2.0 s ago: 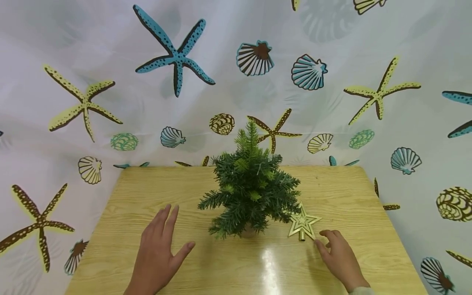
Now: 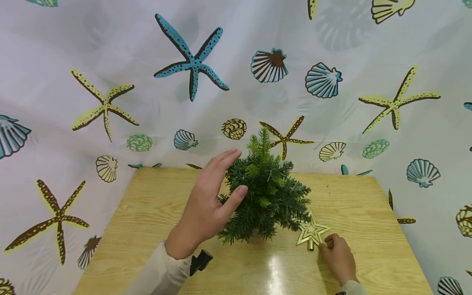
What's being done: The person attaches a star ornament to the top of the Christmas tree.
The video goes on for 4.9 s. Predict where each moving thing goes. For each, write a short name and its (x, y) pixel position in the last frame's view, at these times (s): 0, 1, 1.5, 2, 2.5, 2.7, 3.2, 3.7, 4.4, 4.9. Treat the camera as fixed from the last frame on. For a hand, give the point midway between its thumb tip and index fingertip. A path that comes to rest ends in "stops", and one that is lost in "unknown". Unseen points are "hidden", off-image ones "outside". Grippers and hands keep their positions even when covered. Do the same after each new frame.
gold star tree topper: (311, 231) (313, 229) (314, 231) (315, 230) (318, 214) (321, 202) (330, 174) (339, 146) (324, 105) (304, 83)
left hand: (231, 166) (248, 164) (253, 162) (253, 161) stops
right hand: (302, 233) (301, 235) (303, 235) (301, 236) (305, 221) (307, 210) (314, 188) (319, 166) (306, 135) (291, 117)

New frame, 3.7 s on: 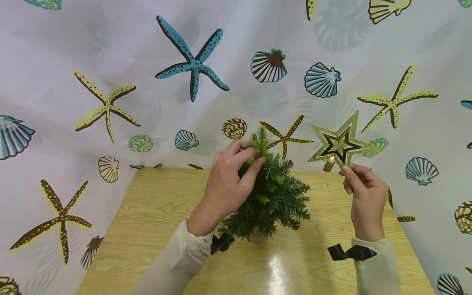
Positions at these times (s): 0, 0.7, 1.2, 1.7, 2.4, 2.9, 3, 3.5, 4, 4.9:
gold star tree topper: (339, 145) (323, 104) (303, 83) (283, 81) (270, 84) (265, 89) (265, 90) (268, 93) (265, 98) (265, 108)
right hand: (319, 165) (306, 133) (291, 117) (276, 117) (267, 118) (263, 122) (263, 123) (263, 126) (262, 129) (261, 134)

